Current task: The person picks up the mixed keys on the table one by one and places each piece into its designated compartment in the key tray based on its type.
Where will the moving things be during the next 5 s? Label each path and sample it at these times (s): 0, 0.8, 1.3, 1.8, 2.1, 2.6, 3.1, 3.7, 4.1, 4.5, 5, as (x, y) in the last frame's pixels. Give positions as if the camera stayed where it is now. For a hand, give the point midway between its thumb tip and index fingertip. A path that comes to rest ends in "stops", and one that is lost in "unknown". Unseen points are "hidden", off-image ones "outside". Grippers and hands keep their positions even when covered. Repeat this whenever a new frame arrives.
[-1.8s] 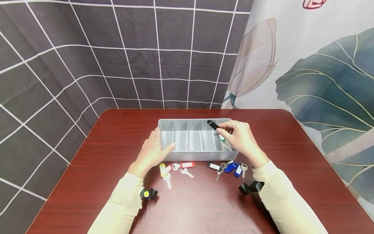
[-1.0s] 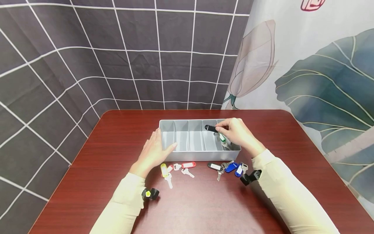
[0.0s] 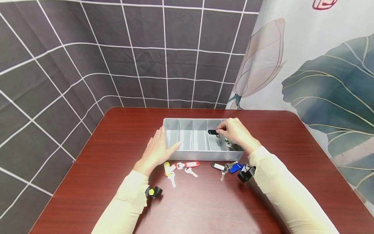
right hand: (219, 131) (218, 132) (219, 131) (224, 136) (226, 142) (224, 151) (225, 155) (225, 162) (224, 171) (225, 174) (226, 174)

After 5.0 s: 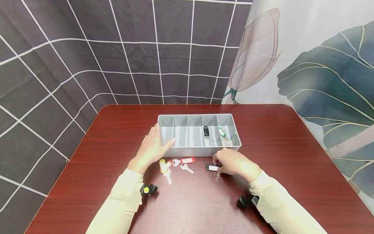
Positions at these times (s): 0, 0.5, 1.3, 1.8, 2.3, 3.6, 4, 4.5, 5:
key with black, white-labeled tag: (213, 169) (213, 169) (211, 167) (211, 165) (210, 163) (211, 148) (211, 146) (211, 139) (210, 130)
right hand: (221, 170) (222, 171) (222, 169) (221, 167) (218, 166) (219, 148) (218, 144) (217, 137) (217, 129)

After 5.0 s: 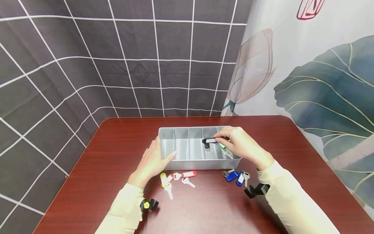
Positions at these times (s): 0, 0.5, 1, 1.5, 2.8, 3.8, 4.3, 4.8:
key with black, white-labeled tag: (210, 141) (210, 134) (209, 133) (208, 134) (211, 138) (211, 153) stops
right hand: (217, 140) (218, 133) (215, 131) (215, 132) (216, 137) (223, 136) (229, 137) (232, 139)

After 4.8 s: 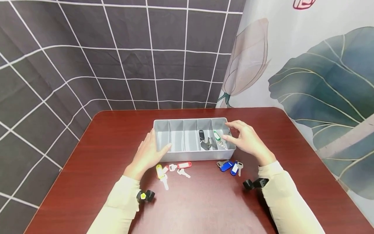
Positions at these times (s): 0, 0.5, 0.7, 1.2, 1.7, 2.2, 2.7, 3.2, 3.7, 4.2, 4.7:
right hand: (227, 131) (241, 134) (244, 137) (243, 148) (241, 159) (240, 164) (241, 168) (242, 170) (241, 168) stops

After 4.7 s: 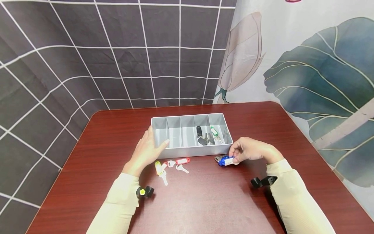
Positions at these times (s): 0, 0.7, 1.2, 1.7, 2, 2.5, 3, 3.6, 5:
key with blue, white-labeled tag: (229, 161) (228, 161) (226, 158) (223, 151) (222, 146) (220, 141) (215, 136) (208, 132) (189, 128)
right hand: (236, 162) (235, 161) (234, 159) (232, 151) (231, 147) (228, 142) (223, 138) (216, 134) (196, 129)

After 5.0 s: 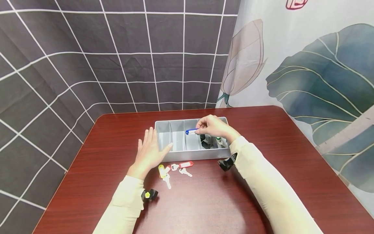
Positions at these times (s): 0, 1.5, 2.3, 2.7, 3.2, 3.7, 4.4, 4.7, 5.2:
key with blue, white-labeled tag: (192, 131) (191, 139) stops
key with blue tag: (226, 164) (226, 164) (226, 164) (226, 164) (226, 164) (226, 164) (225, 164) (223, 167) (222, 170)
right hand: (199, 132) (198, 130) (226, 137) (236, 140) (243, 147) (240, 154) (234, 165) (235, 169) (234, 173)

